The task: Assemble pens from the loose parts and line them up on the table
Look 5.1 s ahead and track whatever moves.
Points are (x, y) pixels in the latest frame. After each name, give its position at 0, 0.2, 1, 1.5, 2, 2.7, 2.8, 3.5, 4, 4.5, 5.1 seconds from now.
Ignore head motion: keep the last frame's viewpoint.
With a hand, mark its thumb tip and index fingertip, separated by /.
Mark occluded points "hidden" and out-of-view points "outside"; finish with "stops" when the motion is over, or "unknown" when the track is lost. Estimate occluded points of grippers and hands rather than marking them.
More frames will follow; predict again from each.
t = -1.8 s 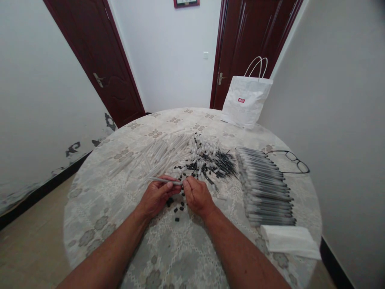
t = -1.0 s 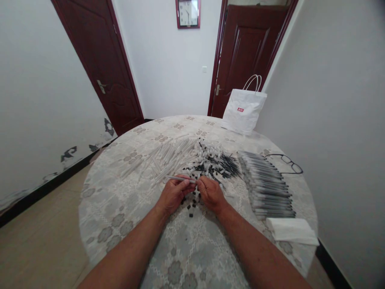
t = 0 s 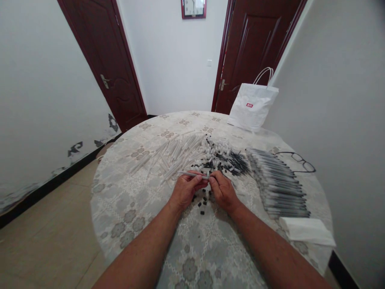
frosted gel pen: (195, 175) (196, 176) (213, 167) (214, 163) (217, 164) (221, 166) (223, 165) (220, 168) (211, 170) (209, 170) (202, 171)
clear pen cap: hidden hidden hidden hidden hidden hidden hidden (199, 173) (194, 171) (193, 171) (189, 169)
left hand: (202, 177)/(202, 176) (202, 177)/(202, 176) (190, 173)/(190, 171) (192, 181)/(194, 177) (194, 183)/(196, 179) (213, 184)/(212, 179) (217, 182)/(214, 178) (200, 175)/(199, 172) (192, 172)/(191, 168) (190, 171)/(189, 167) (185, 169)/(184, 165)
right hand: (211, 179)/(209, 182) (211, 179)/(212, 186) (230, 166)/(225, 173) (228, 168)/(226, 165) unknown

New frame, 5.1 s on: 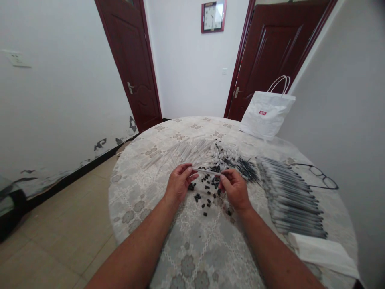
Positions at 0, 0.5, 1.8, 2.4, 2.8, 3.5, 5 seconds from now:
frosted gel pen: (208, 172) (197, 177) (198, 170) (198, 170) (205, 174) (285, 172) hidden
clear pen cap: (196, 169) (187, 168) (188, 165) (188, 165) (197, 169) hidden hidden
left hand: (192, 169)/(191, 165) (186, 165)/(186, 163) (193, 167)/(189, 162) (191, 167)/(191, 164) (200, 170)/(200, 167) (208, 179)/(208, 176) (194, 171)/(195, 169)
right hand: (221, 176)/(222, 175) (208, 187)/(205, 183) (216, 175)/(209, 172) (214, 176)/(207, 175) (210, 181)/(208, 179) (293, 181)/(290, 179) (207, 177)/(204, 174)

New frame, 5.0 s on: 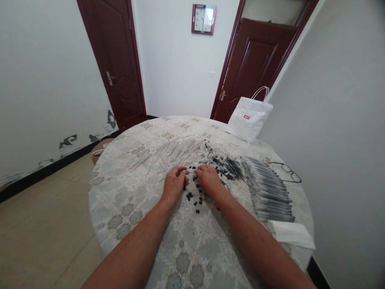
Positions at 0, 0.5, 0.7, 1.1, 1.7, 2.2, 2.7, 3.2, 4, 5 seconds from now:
black ink refill: hidden hidden hidden hidden hidden hidden (220, 165) (216, 168) (209, 173) (221, 168)
left hand: (187, 171)/(187, 169) (188, 174)/(191, 172) (188, 176)/(191, 173) (195, 187)/(197, 184) (194, 184)/(197, 182) (193, 181)/(199, 177) (195, 183)/(202, 176) (199, 185)/(204, 178) (203, 184)/(204, 176) (168, 166)/(171, 162)
right hand: (199, 176)/(195, 174) (201, 187)/(197, 183) (197, 189)/(194, 186) (227, 175)/(223, 171) (223, 181)/(224, 181) (221, 177)/(222, 178) (229, 168)/(227, 171) (198, 190)/(197, 187) (213, 171)/(211, 172) (228, 167)/(228, 169)

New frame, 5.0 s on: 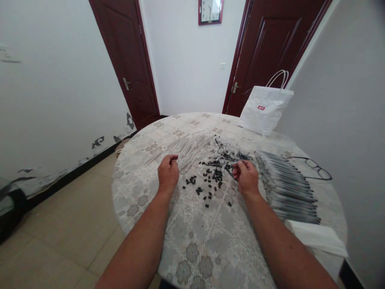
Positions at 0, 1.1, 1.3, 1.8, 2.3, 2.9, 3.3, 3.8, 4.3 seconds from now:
frosted pen barrel: hidden (190, 156) (194, 157) (198, 159) (200, 160) (201, 159) (202, 161) (200, 170) (202, 167)
black ink refill: (230, 163) (224, 163) (226, 162) (224, 162) (224, 161) (222, 160) (222, 161) (206, 174) hidden
left hand: (176, 161)/(179, 157) (186, 163)/(188, 161) (188, 161)/(189, 161) (189, 161)/(188, 159) (189, 161)/(188, 159) (189, 161)/(188, 158) (190, 161)/(189, 159) (198, 165)/(200, 165) (200, 166)/(201, 167)
right hand: (238, 161)/(239, 163) (238, 162)/(239, 164) (241, 161)/(242, 163) (239, 162)/(240, 163) (240, 161)/(241, 163) (240, 161)/(240, 162) (239, 161)/(239, 162) (214, 176)/(215, 175) (222, 169)/(221, 172)

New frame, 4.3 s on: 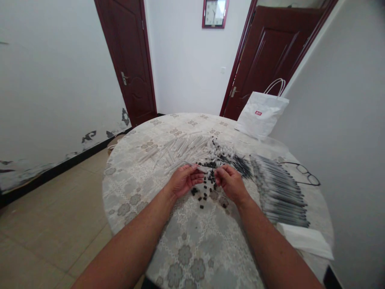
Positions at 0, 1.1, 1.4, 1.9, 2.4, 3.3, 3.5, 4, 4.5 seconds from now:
frosted pen barrel: (200, 168) (190, 165) (190, 165) (196, 167) (195, 166) (197, 168) stops
left hand: (197, 167)/(198, 168) (191, 162)/(189, 165) (192, 162)/(190, 165) (196, 165)/(194, 166) (199, 168)/(198, 166) (202, 170)/(201, 169) stops
right hand: (219, 171)/(218, 173) (210, 180)/(208, 177) (206, 183)/(206, 184) (213, 171)/(211, 169) (210, 173)/(209, 171) (213, 171)/(209, 179) (212, 174)/(211, 173) (213, 173)/(210, 177) (213, 174)/(210, 180)

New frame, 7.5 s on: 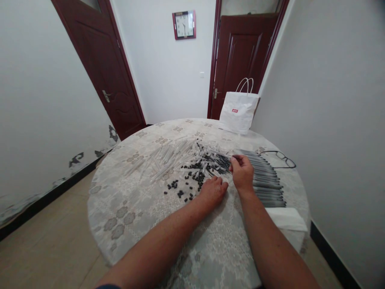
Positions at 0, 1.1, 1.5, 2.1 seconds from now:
frosted pen barrel: (221, 156) (214, 158) (196, 170) (191, 175)
clear pen cap: hidden (194, 172) (179, 172) (172, 173)
left hand: (224, 190)/(224, 189) (194, 177)/(194, 172) (179, 175)/(179, 173) (170, 171)/(168, 170)
right hand: (232, 158)/(232, 157) (226, 162)/(226, 160) (212, 168)/(210, 167) (204, 174)/(203, 172)

